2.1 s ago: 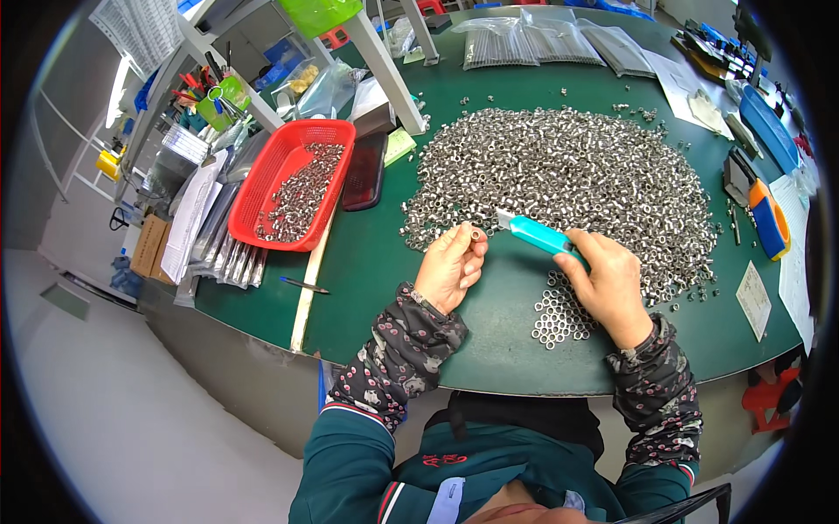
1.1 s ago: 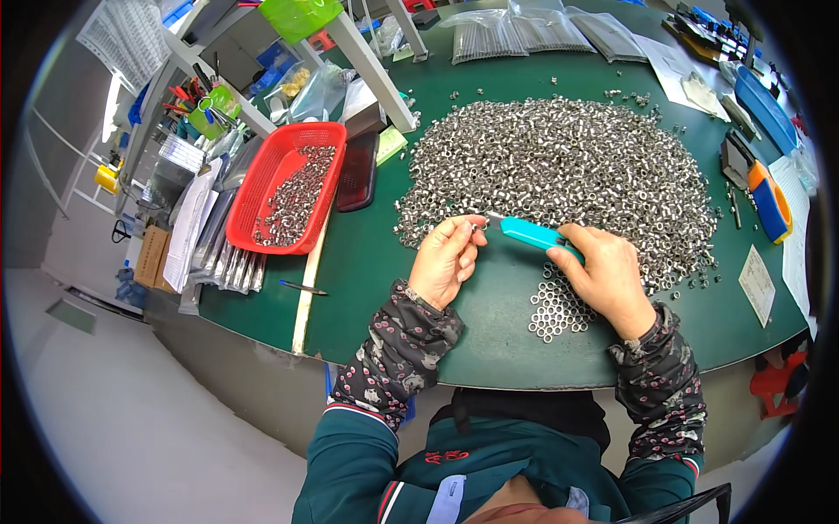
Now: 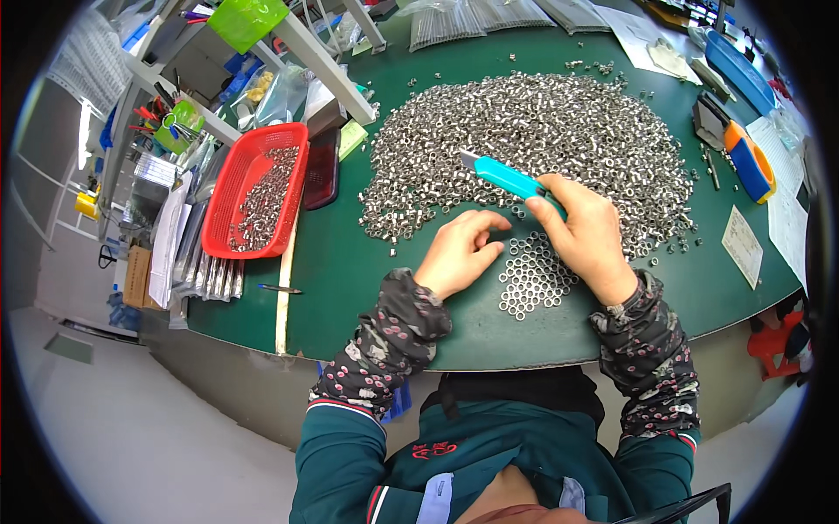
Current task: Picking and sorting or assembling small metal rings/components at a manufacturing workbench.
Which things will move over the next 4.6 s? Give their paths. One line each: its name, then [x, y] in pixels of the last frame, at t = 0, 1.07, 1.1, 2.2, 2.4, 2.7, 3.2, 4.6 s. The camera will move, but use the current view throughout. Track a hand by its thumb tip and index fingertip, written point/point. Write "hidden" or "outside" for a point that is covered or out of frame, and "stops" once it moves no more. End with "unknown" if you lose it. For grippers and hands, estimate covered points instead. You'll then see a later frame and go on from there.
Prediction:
teal utility knife: [511, 181] [496, 217] [496, 217] [494, 221] [494, 221] [494, 221] [495, 220] [498, 228]
small metal ring: hidden [443, 199] [443, 199] [445, 208] [444, 209] [444, 208] [444, 210] [452, 237]
left hand: [497, 249]/[504, 229] [435, 205]/[440, 196] [435, 205]/[439, 195] [436, 206]/[443, 202] [435, 206]/[444, 203] [434, 203]/[443, 204] [432, 200]/[443, 207] [449, 223]/[443, 243]
right hand: [531, 202]/[542, 186] [516, 234]/[525, 215] [517, 234]/[525, 215] [514, 236]/[521, 220] [513, 236]/[521, 219] [513, 235]/[522, 219] [514, 236]/[523, 218] [527, 234]/[528, 208]

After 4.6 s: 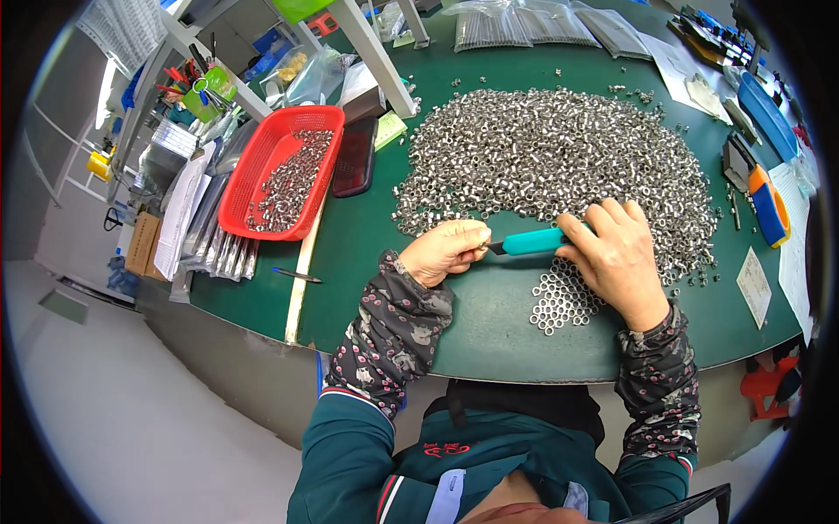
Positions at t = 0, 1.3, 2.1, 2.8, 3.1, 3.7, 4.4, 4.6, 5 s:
small metal ring: [488, 244] [483, 216] [482, 217] [474, 205] [476, 207] [487, 218] stops
left hand: [487, 230]/[478, 249] [477, 214]/[481, 208] [472, 211]/[482, 212] [464, 204]/[473, 203] [467, 206]/[471, 204] [484, 217]/[482, 214] [475, 214]/[477, 212] [478, 216]/[481, 215] [480, 218]/[482, 217]
right hand: [565, 250]/[570, 225] [550, 252]/[557, 245] [553, 248]/[564, 228] [562, 260]/[577, 243] [557, 253]/[571, 240] [551, 259]/[569, 255] [549, 257]/[567, 253] [550, 259]/[567, 256] [552, 258]/[575, 255]

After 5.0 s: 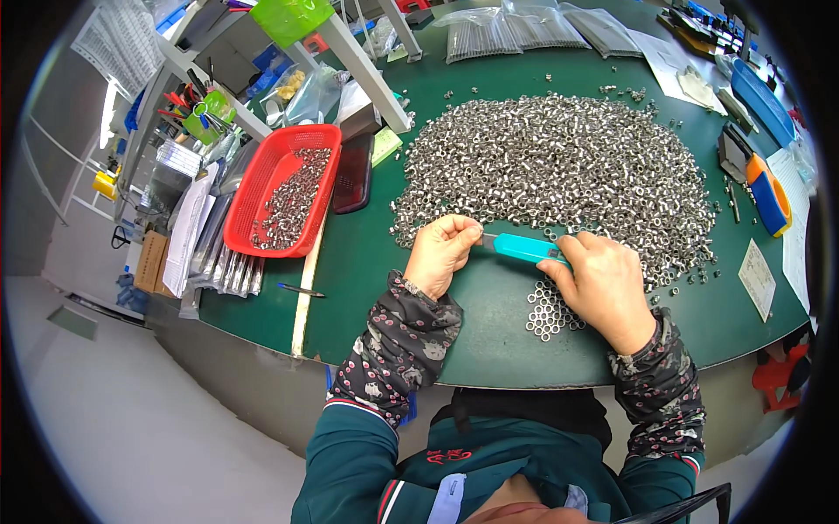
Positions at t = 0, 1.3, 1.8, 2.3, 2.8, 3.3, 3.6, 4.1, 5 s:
right hand: [546, 265]/[570, 261] [554, 253]/[576, 256] [547, 260]/[573, 264] [553, 254]/[570, 263] [556, 249]/[569, 263] [558, 243]/[575, 256] [555, 248]/[572, 258] [550, 258]/[551, 244] [546, 265]/[547, 237]

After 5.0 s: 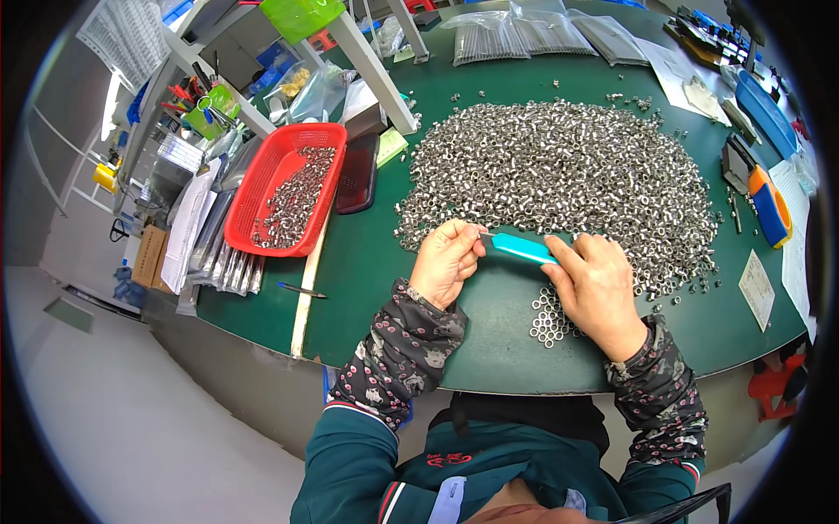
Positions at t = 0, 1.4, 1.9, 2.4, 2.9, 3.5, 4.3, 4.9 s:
teal utility knife: [527, 249] [529, 249] [528, 251] [526, 252] [525, 251] [527, 244] [530, 245] [551, 219]
left hand: [471, 227]/[480, 232] [472, 224]/[476, 217] [476, 229]/[477, 223] [471, 227]/[472, 223] [470, 226]/[472, 221] [467, 223]/[469, 222] [463, 219]/[474, 216] [488, 236]/[486, 232]
right hand: [550, 271]/[553, 244] [551, 268]/[554, 248] [551, 268]/[553, 251] [546, 269]/[552, 248] [548, 269]/[551, 255] [550, 268]/[556, 241] [551, 268]/[557, 242] [572, 242]/[579, 220]

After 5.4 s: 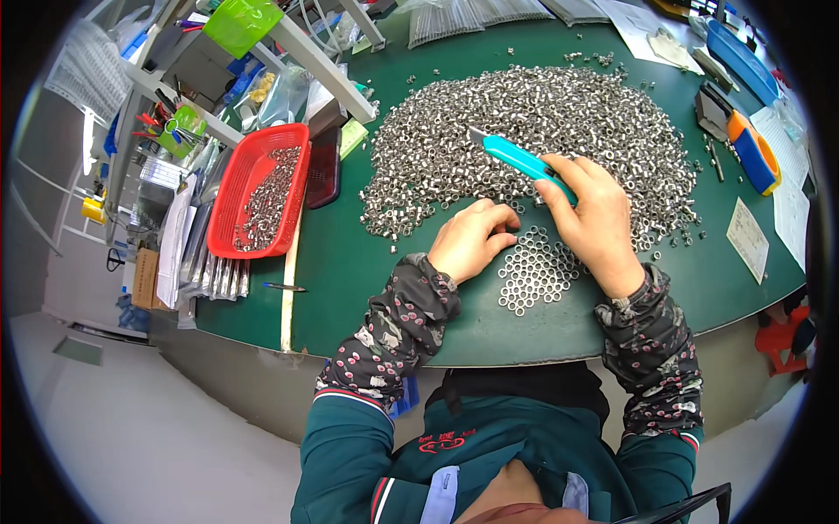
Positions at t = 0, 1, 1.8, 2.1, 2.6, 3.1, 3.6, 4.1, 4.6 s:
teal utility knife: [520, 160] [516, 162] [498, 213] [493, 215] [490, 217] [492, 216] [491, 217] [492, 220] [495, 225]
small metal ring: hidden hidden [439, 198] [442, 200] [443, 204] [442, 204] [443, 208] [445, 220] [453, 234]
left hand: [509, 242]/[509, 227] [516, 249]/[519, 232] [428, 200]/[436, 194] [433, 200]/[440, 195] [433, 201]/[441, 198] [433, 199]/[442, 202] [433, 201]/[441, 207] [439, 212]/[440, 222] [449, 226]/[450, 237]
right hand: [544, 184]/[550, 163] [540, 186]/[548, 165] [519, 229]/[522, 207] [516, 234]/[519, 212] [516, 233]/[514, 207] [521, 234]/[514, 202] [521, 235]/[512, 202] [525, 231]/[515, 201] [540, 222]/[516, 200]

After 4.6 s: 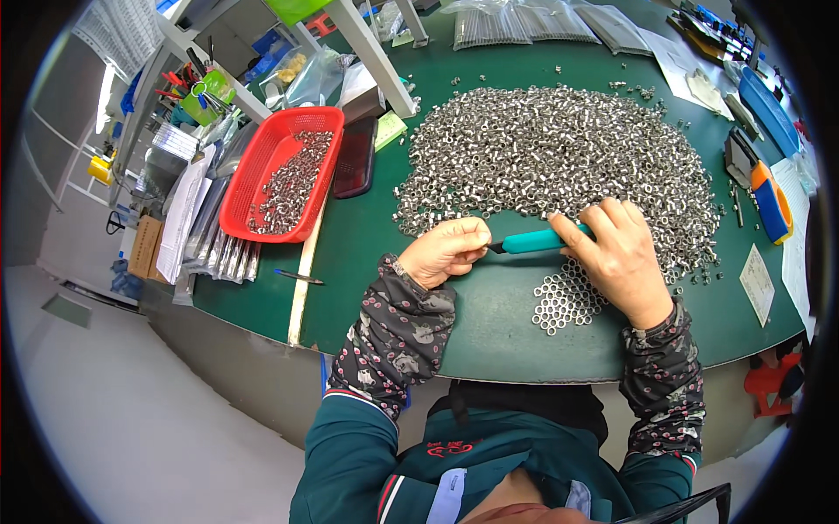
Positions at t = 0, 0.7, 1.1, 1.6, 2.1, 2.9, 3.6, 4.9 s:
small metal ring: [488, 244] [479, 213] [477, 207] [477, 211] [477, 210] [480, 215] [467, 208] [469, 213]
left hand: [485, 235]/[485, 246] [472, 212]/[478, 209] [470, 209]/[473, 201] [471, 213]/[474, 204] [470, 212]/[473, 203] [470, 214]/[479, 208] [455, 199]/[471, 209] [458, 199]/[470, 222]
right hand: [580, 243]/[562, 219] [566, 248]/[567, 217] [553, 252]/[554, 231] [550, 255]/[548, 237] [551, 252]/[553, 230] [560, 248]/[560, 217] [568, 261]/[571, 236] [563, 248]/[571, 219]

